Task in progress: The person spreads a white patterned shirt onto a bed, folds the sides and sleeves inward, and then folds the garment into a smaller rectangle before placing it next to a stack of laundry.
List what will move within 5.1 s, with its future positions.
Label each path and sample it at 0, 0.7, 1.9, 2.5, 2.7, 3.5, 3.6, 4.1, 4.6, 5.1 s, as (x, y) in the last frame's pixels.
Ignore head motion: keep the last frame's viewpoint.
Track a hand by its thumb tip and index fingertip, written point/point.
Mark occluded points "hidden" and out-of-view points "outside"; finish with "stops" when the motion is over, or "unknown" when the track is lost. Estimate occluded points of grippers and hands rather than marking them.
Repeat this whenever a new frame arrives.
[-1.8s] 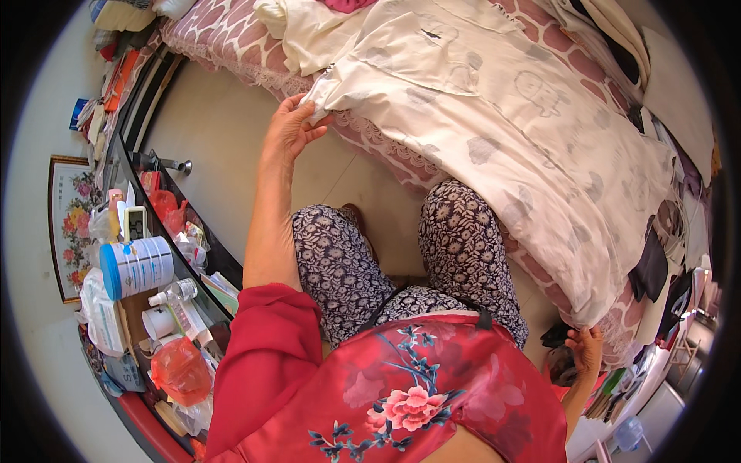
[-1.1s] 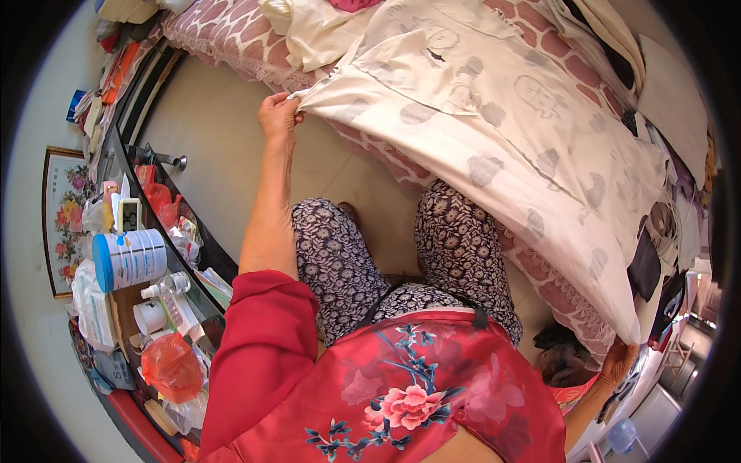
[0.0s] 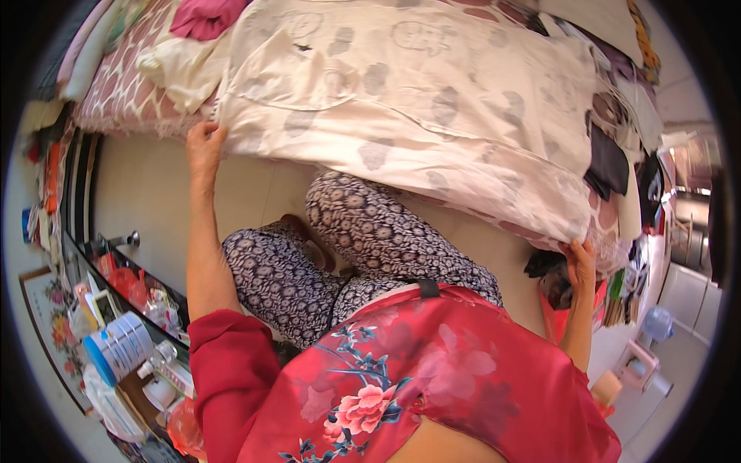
white patterned shirt: (405, 104) (402, 101) (458, 106) (461, 106) (457, 111) (461, 116) (466, 114) (468, 115) (471, 118) (475, 125)
left hand: (224, 128)/(219, 127) (193, 126)/(194, 129) (306, 90)/(314, 85) (363, 117)/(382, 99) (364, 115)/(383, 99) (364, 115)/(381, 100) (363, 114)/(379, 99) (363, 113)/(381, 98) (391, 129)/(401, 120) (378, 118)/(379, 114)
right hand: (574, 241)/(573, 231) (574, 237)/(573, 235) (560, 201)/(571, 195) (574, 138)/(583, 144) (574, 137)/(581, 143) (595, 161)/(599, 170) (587, 177)/(589, 189) (588, 183)/(590, 194) (574, 201)/(584, 199) (599, 195)/(606, 189)

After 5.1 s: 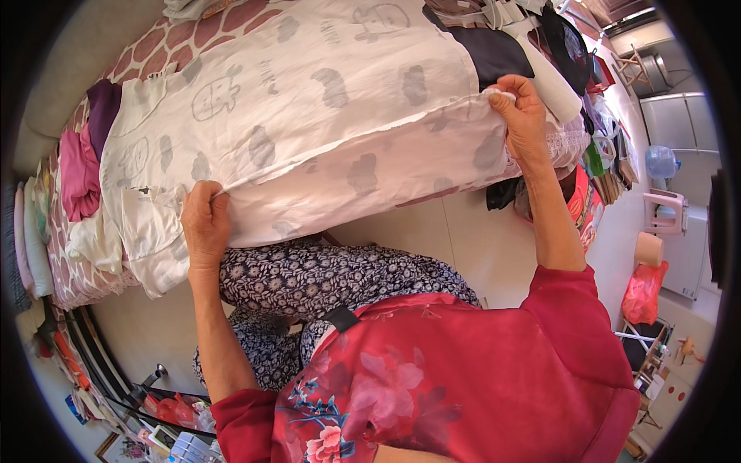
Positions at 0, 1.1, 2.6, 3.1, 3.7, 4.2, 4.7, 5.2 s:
white patterned shirt: (299, 137) (245, 146) (252, 156) (253, 142) (259, 127) (270, 131) stops
left hand: (223, 194)/(219, 192) (191, 194)/(189, 192) (131, 258)/(125, 255) (157, 272)/(154, 275) (153, 265)/(147, 272) (200, 212)/(171, 189) (206, 212)/(180, 187) (188, 203)/(175, 185)

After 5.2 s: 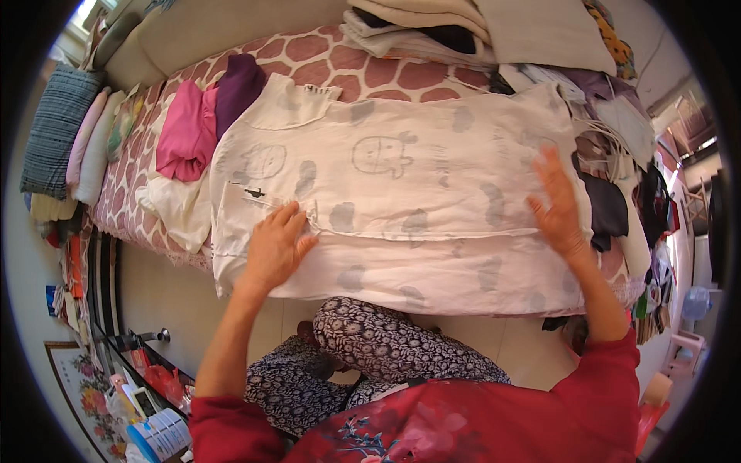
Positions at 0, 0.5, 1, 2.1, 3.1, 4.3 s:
white patterned shirt: (394, 199) (400, 209) (397, 213) (411, 212) (414, 215) (421, 214)
left hand: (308, 236)/(300, 211) (273, 103)/(265, 94) (262, 92)/(262, 88) (246, 223)/(244, 201) (279, 242)/(287, 234) (275, 245)/(288, 233)
right hand: (530, 197)/(537, 160) (550, 94)/(561, 74) (562, 91)/(562, 86) (580, 206)/(575, 200) (588, 206)/(586, 201) (581, 230)/(579, 227)

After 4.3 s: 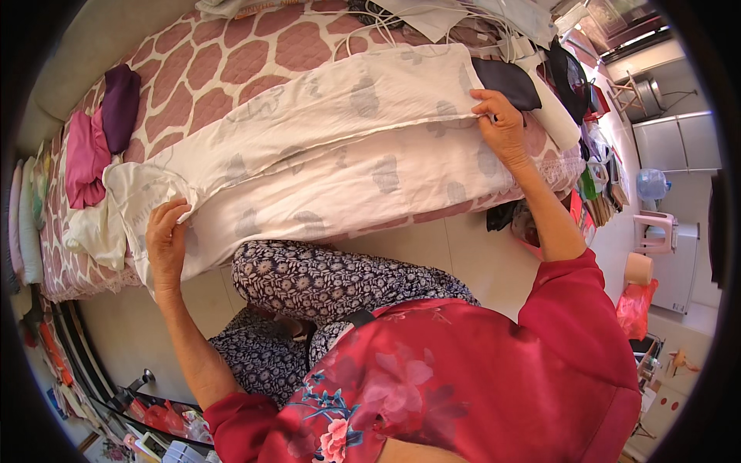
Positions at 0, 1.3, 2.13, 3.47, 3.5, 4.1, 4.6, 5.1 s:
white patterned shirt: (324, 156) (301, 167) (301, 167) (301, 167) (301, 167) (301, 167) (303, 162) (298, 166)
left hand: (178, 225)/(185, 207) (255, 150)/(234, 122) (162, 166)/(141, 157) (97, 192)/(92, 186) (99, 194)/(94, 186) (146, 244)/(143, 227) (147, 231)/(141, 233) (119, 210)/(129, 201)
right hand: (483, 113)/(479, 109) (410, 81)/(419, 46) (368, 126)/(358, 84) (368, 119)/(359, 82) (369, 119)/(360, 82) (369, 121)/(358, 81) (225, 218)/(184, 194) (159, 251)/(140, 197)

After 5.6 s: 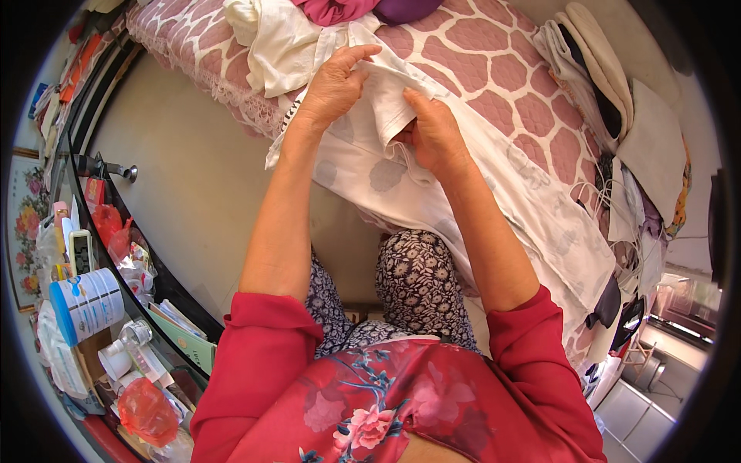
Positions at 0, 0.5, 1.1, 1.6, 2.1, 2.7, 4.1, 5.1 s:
white patterned shirt: (452, 179) (454, 181) (455, 178) (451, 177) (452, 182) (452, 182) (474, 207) (498, 223)
left hand: (362, 69)/(377, 52) (360, 61)/(356, 60) (359, 74)/(356, 71) (340, 65)/(341, 58) (369, 77)/(371, 61) unknown
right hand: (404, 91)/(392, 94) (380, 128)/(411, 105) (408, 138)/(419, 97) (377, 148)/(400, 106) (373, 146)/(397, 103) (382, 157)/(401, 114) (585, 291)/(575, 297) (622, 281)/(624, 262)

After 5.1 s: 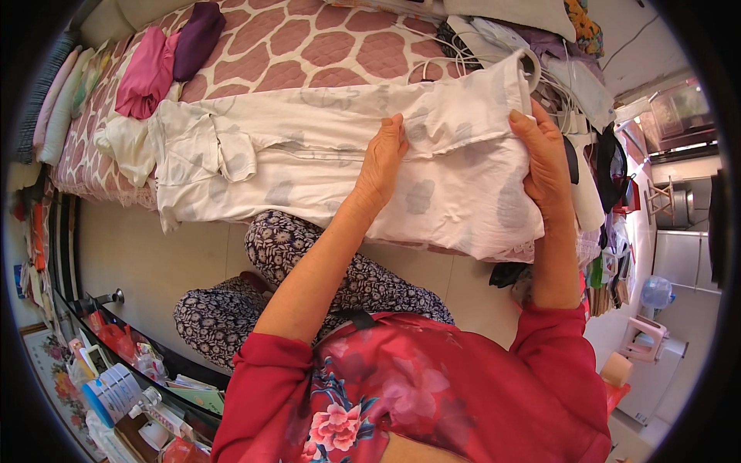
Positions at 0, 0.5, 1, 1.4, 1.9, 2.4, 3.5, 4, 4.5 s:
white patterned shirt: (353, 160) (323, 160) (294, 156) (303, 155) (292, 157) (287, 159) (304, 155) (309, 154) (301, 160)
left hand: (384, 117)/(397, 119) (367, 118)/(399, 118) (316, 109)/(338, 112) (326, 151)/(326, 121) (308, 144)/(298, 106) (294, 157)/(281, 126) (318, 165)/(307, 121) (322, 163)/(310, 117) (375, 184)/(364, 136)
right hand: (513, 115)/(504, 95) (436, 99)/(430, 75) (328, 112)/(333, 103) (444, 123)/(459, 109) (410, 167)/(421, 147) (403, 180)/(427, 152) (410, 126)/(432, 131) (423, 99)/(417, 100) (372, 105)/(369, 75)

